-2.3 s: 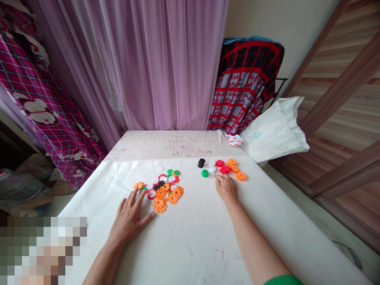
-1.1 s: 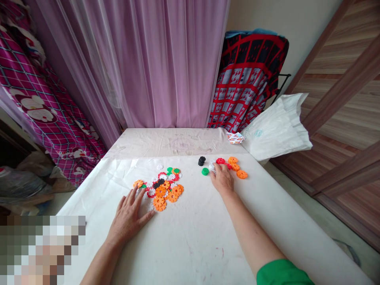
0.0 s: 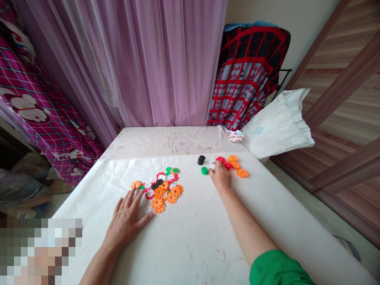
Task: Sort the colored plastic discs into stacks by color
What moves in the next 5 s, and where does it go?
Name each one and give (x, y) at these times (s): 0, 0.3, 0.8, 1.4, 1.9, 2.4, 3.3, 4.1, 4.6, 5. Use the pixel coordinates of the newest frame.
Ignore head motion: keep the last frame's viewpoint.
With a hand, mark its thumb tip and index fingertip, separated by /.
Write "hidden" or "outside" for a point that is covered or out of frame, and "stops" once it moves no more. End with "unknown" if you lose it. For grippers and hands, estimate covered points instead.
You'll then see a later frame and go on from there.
orange plastic disc: hidden hidden hidden hidden (166, 200) (182, 188) hidden (183, 189) stops
orange plastic disc: hidden hidden hidden hidden hidden (179, 191) (178, 193) (183, 193) (187, 193) (202, 185)
left hand: (149, 212)/(144, 190) (148, 212)/(144, 190) (148, 212)/(144, 190) (151, 213)/(145, 191) (156, 197)/(158, 186) (130, 199)/(129, 189) (131, 197)/(131, 187) stops
right hand: (211, 169)/(214, 164) (213, 173)/(214, 163) (212, 171)/(209, 164) (213, 174)/(210, 168) (178, 196)/(175, 189) (188, 189)/(187, 184) (178, 197)/(175, 187) (183, 193)/(183, 186) (184, 194)/(183, 187) (201, 180)/(201, 179)

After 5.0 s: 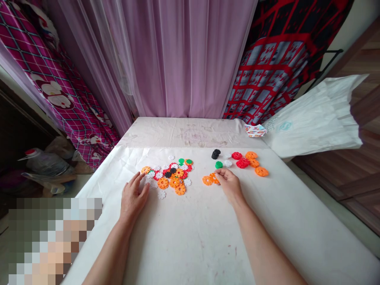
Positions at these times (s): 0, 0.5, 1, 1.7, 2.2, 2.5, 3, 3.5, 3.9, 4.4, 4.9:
orange plastic disc: (180, 189) (180, 189) (180, 189) (201, 179) (208, 182) (208, 182) (208, 184) (208, 184) (208, 184) hidden hidden
orange plastic disc: hidden hidden hidden (175, 182) (175, 182) (175, 182) (173, 183) (178, 201) (180, 201) (211, 181) (209, 182)
black plastic disc: (168, 174) (168, 174) (168, 174) (168, 174) (168, 174) (168, 174) (168, 174) (162, 185) (163, 191) (165, 194) (165, 194)
black plastic disc: (173, 170) (173, 170) (173, 170) (173, 170) (173, 170) (173, 170) (173, 170) (175, 183) stops
left hand: (146, 183)/(145, 174) (147, 182)/(146, 174) (148, 183)/(146, 174) (152, 185)/(152, 177) (152, 185)/(152, 177) (152, 185)/(152, 177) (156, 187)/(156, 177) (165, 196)/(161, 177) (161, 194)/(165, 186) (159, 194)/(167, 190) (147, 182)/(151, 176)
right hand: (215, 173)/(215, 172) (208, 175)/(206, 172) (199, 183)/(200, 178) (199, 182)/(199, 178) (208, 185)/(207, 181) (207, 185)/(206, 177) (174, 178)/(175, 163) (177, 190)/(174, 179) (178, 204)/(179, 195) (210, 183)/(212, 175) (198, 186)/(193, 181)

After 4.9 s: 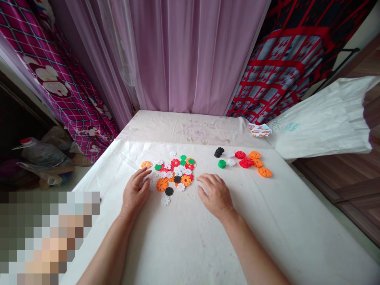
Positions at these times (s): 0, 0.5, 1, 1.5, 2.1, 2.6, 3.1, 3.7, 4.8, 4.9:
orange plastic disc: (186, 180) (185, 180) (199, 175) (212, 181) (211, 182) (211, 182) hidden hidden hidden hidden
orange plastic disc: (177, 184) (177, 184) (177, 184) (177, 184) (175, 185) (180, 183) (215, 178) (211, 182) hidden hidden
orange plastic disc: (162, 184) (162, 184) (162, 184) (162, 184) (162, 184) (162, 184) (162, 184) (162, 184) (213, 180) (214, 180)
left hand: (148, 178)/(151, 172) (148, 179)/(151, 172) (149, 179)/(152, 173) (149, 179)/(152, 173) (151, 179)/(154, 174) (151, 180)/(155, 174) (151, 180)/(155, 176) (149, 180)/(154, 176) (154, 186)/(162, 183) (154, 185)/(162, 183)
right hand: (200, 185)/(196, 179) (187, 188)/(183, 187) (201, 179)/(202, 171) (213, 184)/(213, 174) (174, 189)/(171, 179) (178, 186)/(177, 181) (214, 171)/(214, 170) (218, 173)/(214, 171) (213, 183)/(214, 174) (215, 184)/(216, 175)

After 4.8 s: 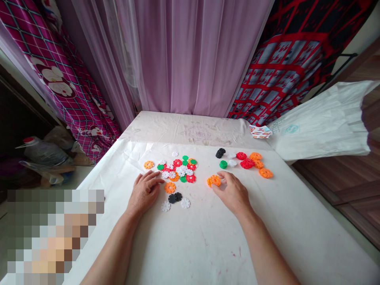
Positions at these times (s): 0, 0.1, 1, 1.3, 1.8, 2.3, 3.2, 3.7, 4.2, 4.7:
orange plastic disc: (170, 188) (170, 188) (170, 188) (170, 188) (176, 184) (213, 180) (213, 181) (213, 181) (213, 181) hidden
orange plastic disc: (175, 177) (175, 177) (175, 177) (175, 177) (175, 177) (175, 177) (175, 177) (184, 190) (189, 189) (218, 176)
red plastic disc: hidden hidden hidden hidden hidden (171, 171) (171, 171) (173, 186) stops
left hand: (157, 185)/(165, 183) (157, 184)/(164, 182) (157, 185)/(164, 182) (162, 187)/(167, 184) (165, 187)/(167, 184) (164, 186)/(166, 184) stops
right hand: (215, 183)/(216, 174) (217, 184)/(218, 175) (212, 185)/(211, 173) (191, 186)/(189, 182) (180, 182)/(179, 182) (216, 176)/(217, 178) (192, 175)/(186, 173) (181, 192)/(176, 182) (186, 193)/(186, 182) (222, 172)/(222, 171)

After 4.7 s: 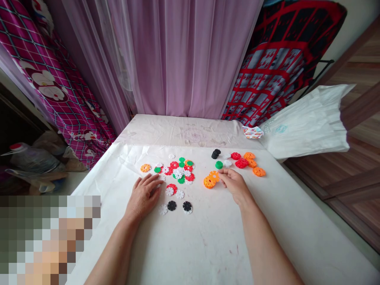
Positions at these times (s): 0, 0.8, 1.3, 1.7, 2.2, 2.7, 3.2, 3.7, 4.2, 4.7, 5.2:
orange plastic disc: (145, 168) (145, 168) (173, 184) (173, 187) (178, 177) (212, 178) (209, 181) hidden hidden hidden hidden
orange plastic disc: (189, 164) (189, 164) (189, 164) (189, 164) (189, 164) (189, 164) (189, 164) (188, 164) (189, 163) (213, 171) (210, 180)
black plastic disc: (172, 206) (172, 206) (172, 206) (172, 206) (172, 202) (173, 200) (173, 197) stops
left hand: (158, 188)/(163, 182) (150, 177)/(142, 168) (169, 191)/(170, 179) (171, 200)/(163, 177) (184, 198)/(168, 176) (173, 184)/(164, 169) (172, 183)/(165, 170) stops
right hand: (218, 173)/(218, 172) (218, 174)/(218, 176) (218, 172)/(216, 173) (176, 189)/(168, 186) (182, 175)/(182, 182) (218, 174)/(216, 176) (216, 173)/(214, 174) (184, 178)/(185, 177) (188, 166)/(187, 161) (211, 176)/(210, 170) (210, 185)/(208, 177)

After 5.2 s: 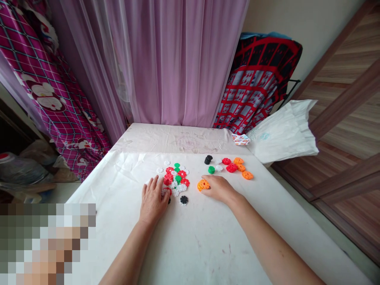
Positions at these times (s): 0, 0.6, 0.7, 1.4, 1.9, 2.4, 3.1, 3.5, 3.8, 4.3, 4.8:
stack of orange discs: (203, 186) (204, 186) (211, 187) (255, 183) stops
black plastic disc: (170, 201) (170, 201) (170, 201) hidden hidden hidden hidden hidden hidden hidden (164, 190)
black plastic disc: (184, 199) (184, 199) (184, 199) (184, 199) (184, 199) (184, 199) (185, 200) (189, 203) (185, 203) (178, 204) (171, 204)
left hand: (166, 190)/(164, 178) (166, 190)/(163, 178) (166, 191)/(163, 178) (166, 189)/(163, 178) (165, 189)/(163, 178) (165, 189)/(163, 178) (181, 200)/(176, 182) (194, 208)/(187, 189) (188, 223)/(185, 201) (181, 213)/(175, 193) (158, 185)/(155, 177)
right hand: (204, 189)/(202, 182) (204, 191)/(202, 184) (211, 191)/(208, 185) (251, 186)/(254, 183) (262, 194)/(261, 192) (261, 192)/(257, 190) (230, 199)/(226, 199) (221, 199)/(216, 199) (219, 202)/(213, 201) (208, 202)/(204, 194) (197, 196)/(193, 191)

